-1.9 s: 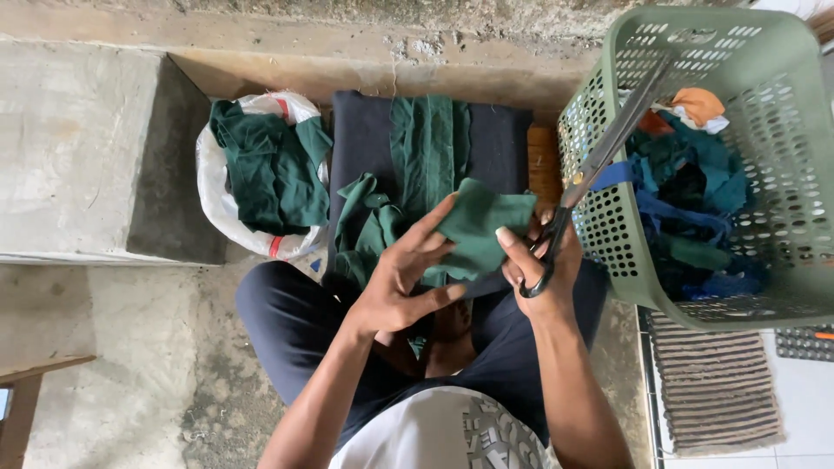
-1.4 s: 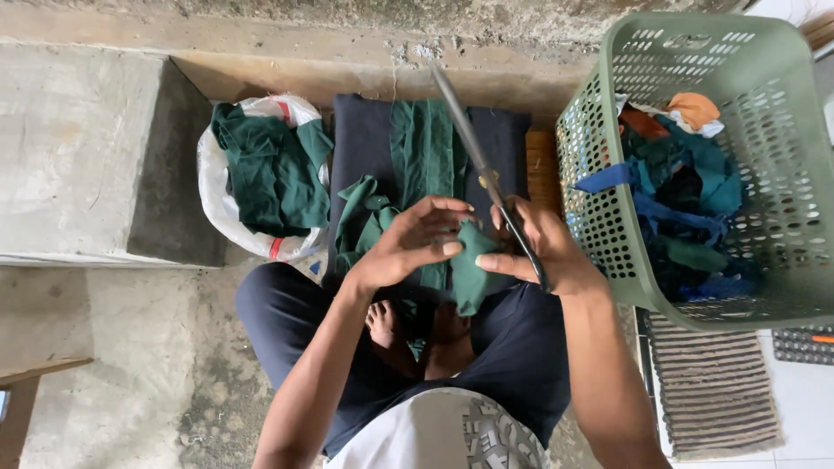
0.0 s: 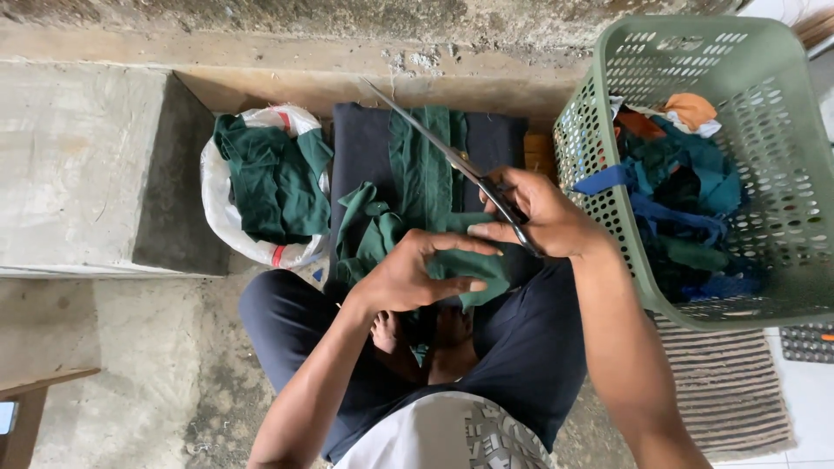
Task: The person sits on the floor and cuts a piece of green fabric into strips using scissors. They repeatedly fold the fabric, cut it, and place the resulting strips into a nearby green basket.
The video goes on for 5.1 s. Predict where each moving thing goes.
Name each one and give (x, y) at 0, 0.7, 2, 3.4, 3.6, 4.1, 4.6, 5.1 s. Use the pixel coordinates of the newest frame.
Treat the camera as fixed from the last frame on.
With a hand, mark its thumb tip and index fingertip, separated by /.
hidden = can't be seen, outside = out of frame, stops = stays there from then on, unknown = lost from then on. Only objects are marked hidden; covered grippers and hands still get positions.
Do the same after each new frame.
large black-handled scissors: (469, 172) (597, 247) (547, 277) (544, 276) (543, 276) (540, 275) stops
wide green fabric piece: (472, 264) (434, 234) (437, 244) stops
left hand: (481, 288)/(497, 250) (445, 260)/(454, 206) (452, 271)/(469, 211) (461, 276)/(475, 211) stops
right hand: (480, 233)/(477, 198) (616, 278)/(581, 260) (574, 324)/(542, 295) (572, 328)/(538, 297) (571, 327)/(537, 297) (568, 327)/(535, 297) (558, 306)/(535, 303) (561, 306)/(534, 305)

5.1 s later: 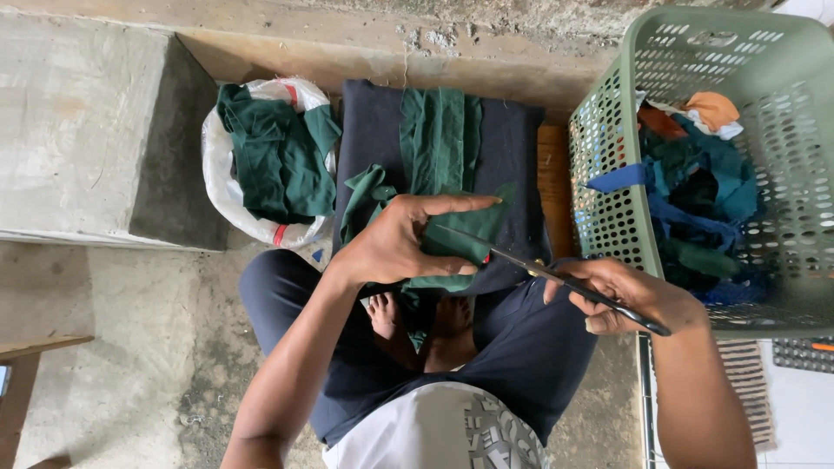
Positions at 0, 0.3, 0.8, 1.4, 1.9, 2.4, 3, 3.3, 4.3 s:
right hand: (574, 308)/(544, 304) (569, 292)/(545, 306) (573, 314)/(549, 307) (567, 325)/(554, 309) (572, 327)/(556, 312) (569, 327)/(557, 313) (566, 327)/(559, 313) (568, 329)/(557, 314) (575, 332)/(557, 316)

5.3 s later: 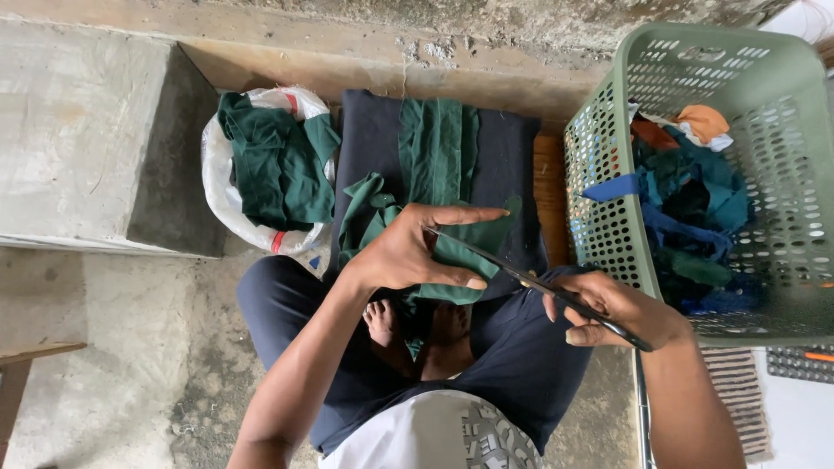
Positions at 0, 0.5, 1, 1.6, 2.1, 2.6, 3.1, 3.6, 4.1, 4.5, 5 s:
large black-handled scissors: (536, 284) (533, 283) (531, 282) (531, 282) (528, 280) (528, 278) (528, 284) (540, 206) (513, 215) (509, 217) (516, 182)
wide green fabric piece: (467, 241) (469, 240) (468, 239) (467, 239) (467, 238) (469, 238) (467, 239) (450, 230) (446, 236) (457, 229) (476, 185)
short green fabric strip: hidden hidden hidden hidden hidden hidden hidden (423, 273) (417, 279) (426, 272) (441, 219)
left hand: (483, 290)/(503, 215) (482, 289)/(501, 216) (481, 288)/(500, 216) (482, 288)/(501, 215) (481, 287)/(500, 215) (481, 289)/(500, 215) (475, 285)/(495, 208) (453, 285)/(476, 200) (426, 299)/(452, 209) (445, 290)/(467, 199) (480, 237)/(477, 150)
right hand: (563, 336)/(552, 324) (553, 334)/(552, 323) (551, 333)/(545, 320) (550, 333)/(546, 321) (550, 333)/(545, 320) (547, 331)/(544, 318) (545, 331)/(552, 322) (520, 223)/(531, 227) (495, 237)/(519, 229) (500, 240)/(521, 222) (493, 195)/(490, 185)

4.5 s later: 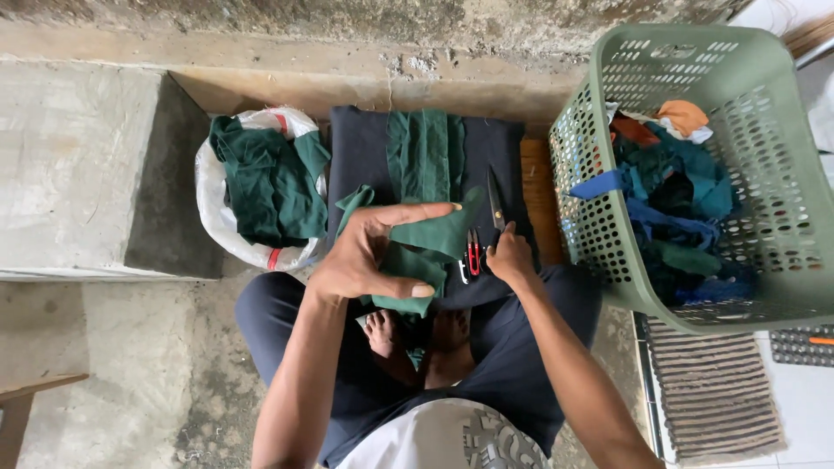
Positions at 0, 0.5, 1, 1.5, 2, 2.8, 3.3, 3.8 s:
wide green fabric piece: (439, 234) (458, 192) (504, 217) (516, 231) (484, 218) (449, 117) (431, 173) (428, 177)
short green fabric strip: (410, 278) (422, 225) (401, 187) (431, 161) (426, 180) hidden hidden hidden
left hand: (430, 294)/(446, 205) (461, 240)/(452, 158) (414, 175)/(406, 149) (445, 182)/(449, 170) (471, 237)/(473, 250) (441, 195)/(423, 209) (415, 155)/(424, 154) (400, 165)/(409, 144)
right hand: (492, 245)/(511, 226) (476, 200)/(473, 190) (508, 179)/(513, 183) (517, 203)/(521, 201) (486, 208)/(491, 191) (467, 80)/(470, 67) (451, 229)/(448, 225) (442, 257)/(442, 249)

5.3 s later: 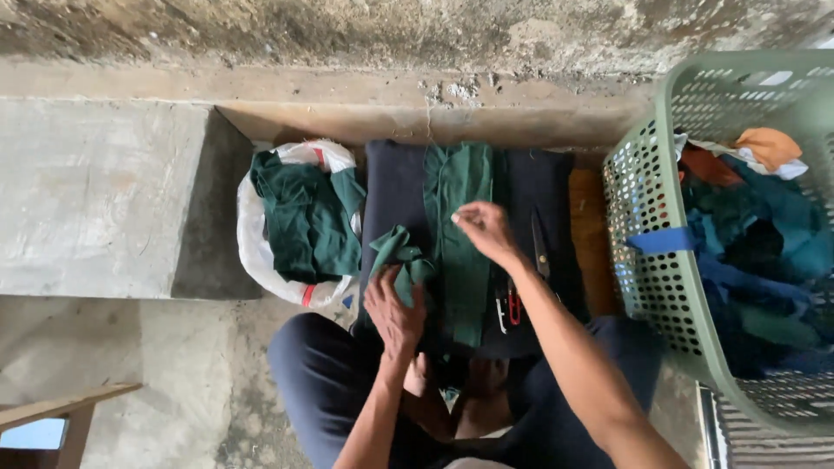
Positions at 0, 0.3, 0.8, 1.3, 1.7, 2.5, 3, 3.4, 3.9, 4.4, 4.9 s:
long green fabric strip: (401, 266) (402, 290) (412, 366) outside outside (520, 422) (551, 343) (577, 316) (488, 352) outside outside
left hand: (421, 284)/(399, 269) (388, 285)/(373, 281) (388, 264)/(388, 290) (414, 253)/(412, 306) (442, 283)/(421, 333) (432, 322)/(437, 316) (455, 325)/(461, 300) (446, 332)/(419, 327) (429, 273)/(387, 316) (470, 319)/(450, 322) (444, 330)/(454, 323)
right hand: (455, 219)/(458, 210) (425, 283)/(433, 266) (448, 289)/(450, 278) (428, 315)/(416, 276) (444, 283)/(468, 251) (663, 227)/(649, 273) (693, 180)/(665, 170) (755, 158)/(737, 141) (564, 226)/(572, 239) (501, 296)/(503, 291) (522, 300)/(523, 298)

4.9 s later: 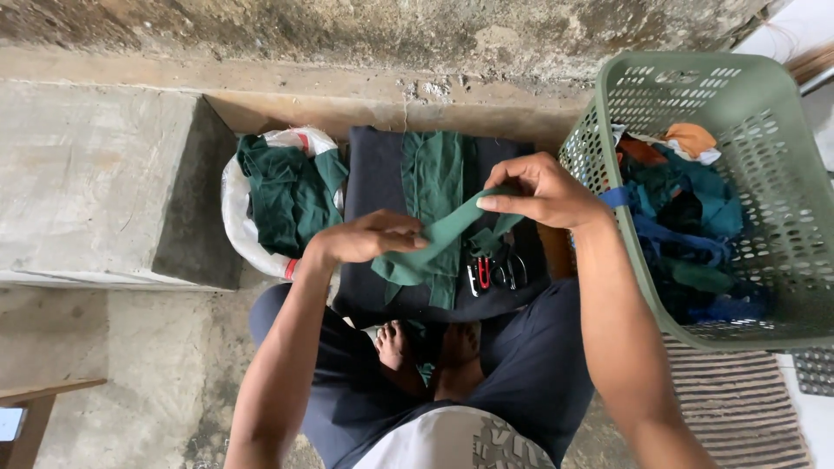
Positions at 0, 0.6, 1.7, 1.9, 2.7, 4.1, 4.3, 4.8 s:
long green fabric strip: (450, 228) (455, 227) (457, 187) (459, 203) (457, 189) (429, 232) (431, 238) (421, 249)
left hand: (420, 238)/(429, 241) (429, 240)/(427, 215) (382, 230)/(354, 249) (382, 232)/(374, 247) (353, 230)/(354, 245) (407, 226)/(439, 241) (422, 214)/(430, 240) (404, 221)/(410, 227)
right hand: (483, 202)/(484, 201) (490, 209)/(496, 196) (537, 142)/(556, 148) (547, 134)/(568, 137) (577, 118)/(598, 129) (447, 248)/(469, 242) (455, 261)/(475, 258) (420, 288)/(435, 288)

